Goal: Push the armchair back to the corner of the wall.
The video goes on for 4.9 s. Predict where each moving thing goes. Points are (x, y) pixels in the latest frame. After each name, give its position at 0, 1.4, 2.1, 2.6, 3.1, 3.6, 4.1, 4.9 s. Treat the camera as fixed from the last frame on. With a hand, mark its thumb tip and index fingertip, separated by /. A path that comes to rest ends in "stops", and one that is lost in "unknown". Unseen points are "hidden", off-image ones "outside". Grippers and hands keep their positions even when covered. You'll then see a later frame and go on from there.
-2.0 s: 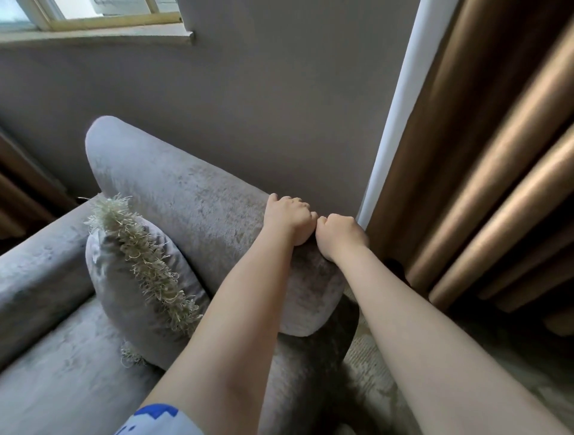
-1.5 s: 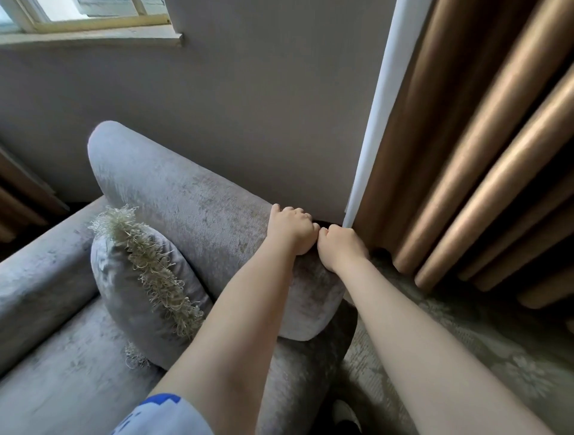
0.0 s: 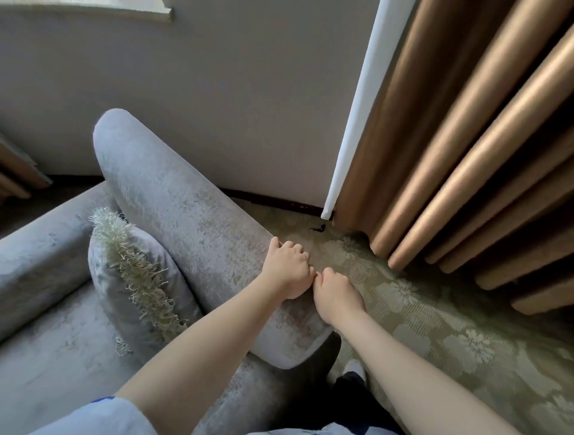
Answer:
grey velvet armchair: (184, 265) (168, 303) (168, 303) (168, 303) (168, 303) (168, 303) (168, 303) (208, 268)
left hand: (312, 258)/(298, 261) (184, 157)/(137, 154) (108, 135)/(111, 160) (106, 151)/(108, 161) (128, 156)/(157, 156) (133, 153)/(167, 145) (129, 120)/(143, 129) (129, 111)/(119, 118)
right hand: (318, 269)/(323, 277) (244, 146)/(247, 150) (106, 111)/(98, 117) (107, 141)/(106, 149) (105, 123)/(110, 137) (116, 139)/(123, 147) (102, 131)/(116, 135) (139, 118)/(151, 132)

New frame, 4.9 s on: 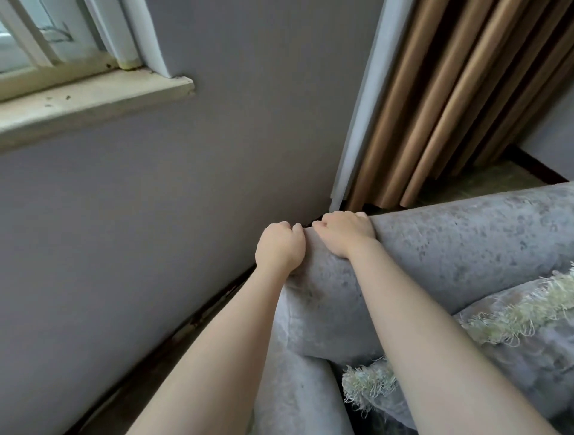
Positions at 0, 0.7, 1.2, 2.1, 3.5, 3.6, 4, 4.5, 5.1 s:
grey velvet armchair: (439, 300) (432, 319) (423, 354) (405, 364) outside outside outside outside outside
left hand: (291, 223)/(291, 242) (265, 263)/(267, 284) (231, 324)/(234, 350) (213, 338)/(217, 360) outside outside outside outside outside
right hand: (317, 218)/(324, 227) (299, 250)/(308, 259) (272, 301)/(283, 309) (246, 314)/(258, 322) outside outside outside outside outside

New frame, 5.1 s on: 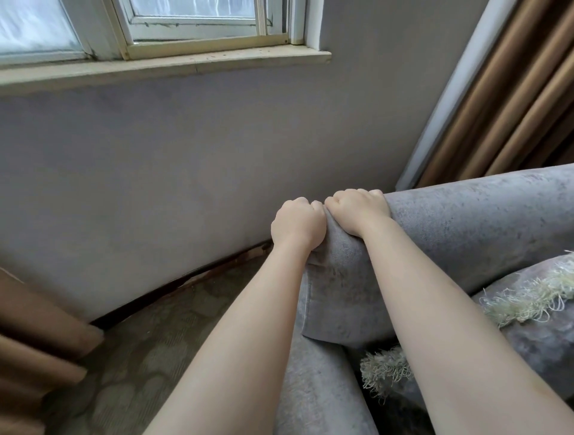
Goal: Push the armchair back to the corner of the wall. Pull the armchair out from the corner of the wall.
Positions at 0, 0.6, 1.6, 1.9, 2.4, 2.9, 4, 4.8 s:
grey velvet armchair: (448, 287) (419, 284) (444, 310) (428, 315) (451, 354) stops
left hand: (308, 202)/(309, 219) (289, 204)/(291, 217) (289, 226)/(286, 235) (272, 217)/(273, 231) (287, 200)/(276, 207) (353, 178)/(350, 178) (494, 177)/(533, 177) (555, 184)/(573, 212)
right hand: (333, 195)/(335, 208) (309, 198)/(316, 211) (312, 215)/(319, 228) (293, 215)/(302, 225) (351, 179)/(371, 175) (373, 202)/(414, 195) (504, 185)/(515, 204) (551, 206)/(550, 221)

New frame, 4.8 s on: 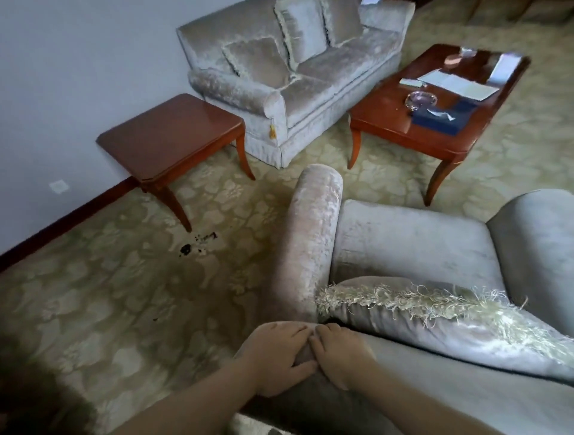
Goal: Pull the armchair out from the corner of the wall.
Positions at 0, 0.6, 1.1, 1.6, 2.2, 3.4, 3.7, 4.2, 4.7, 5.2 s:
grey velvet armchair: (422, 327) (422, 327) (422, 327) (422, 327) (448, 384) (420, 381) (414, 366) (406, 354) (387, 293) (387, 293)
left hand: (319, 359)/(314, 322) (295, 377)/(324, 340) (335, 430)/outside outside outside (249, 356)/(261, 369) (240, 332)/(254, 342) (229, 298)/(243, 310) (228, 303)/(231, 313) (318, 346)/(367, 294)
right hand: (313, 345)/(317, 336) (359, 391)/outside (298, 398)/outside (283, 400)/(271, 415) (268, 426)/(264, 430) (232, 336)/(229, 352) (226, 314)/(224, 327) (219, 285)/(217, 293) (220, 288)/(219, 288) (222, 296)/(221, 319)

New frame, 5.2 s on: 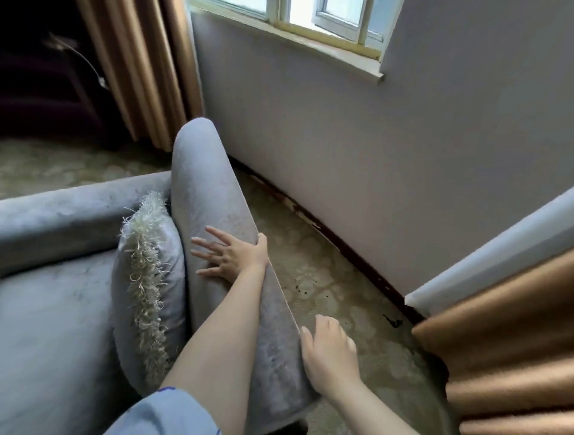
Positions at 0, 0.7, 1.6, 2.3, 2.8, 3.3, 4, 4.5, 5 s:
left hand: (262, 234)/(205, 231) (252, 230)/(206, 231) (226, 224)/(195, 250) (220, 248)/(216, 291) (230, 258)/(249, 295) (285, 306)/(271, 337) (300, 342)/(250, 374) (312, 365)/(275, 334) (296, 387)/(284, 356)
right hand: (304, 325)/(314, 318) (237, 210)/(235, 201) (209, 208)/(198, 206) (207, 226)/(192, 236) (242, 223)/(212, 240) (265, 319)/(240, 333) (271, 333)/(240, 339) (233, 303)/(229, 257) (243, 289)/(263, 257)

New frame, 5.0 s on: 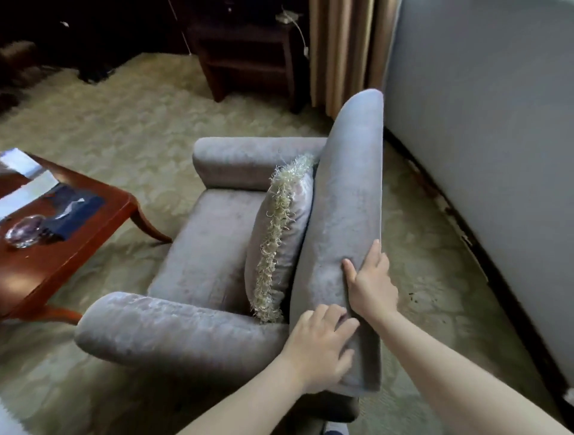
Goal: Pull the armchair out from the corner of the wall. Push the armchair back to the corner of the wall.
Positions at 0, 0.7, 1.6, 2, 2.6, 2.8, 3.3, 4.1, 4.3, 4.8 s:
grey velvet armchair: (278, 251) (278, 251) (315, 228) (308, 237) (296, 244) (294, 246) (293, 244) (254, 264) stops
left hand: (353, 363)/(355, 333) (389, 318)/(378, 318) (367, 334)/(364, 324) (351, 351)/(344, 344) (305, 383)/(312, 370) (305, 385)/(309, 372) (310, 387)/(310, 383) (345, 262)/(290, 226) (342, 263)/(304, 231) (342, 264)/(300, 227)
right hand: (344, 257)/(376, 240) (380, 339)/(377, 343) (366, 351)/(372, 365) (350, 372)/(353, 386) (295, 401)/(309, 419) (295, 403)/(307, 420) (298, 404)/(303, 420) (345, 299)/(362, 325) (337, 255)/(355, 272) (313, 199)/(319, 194)

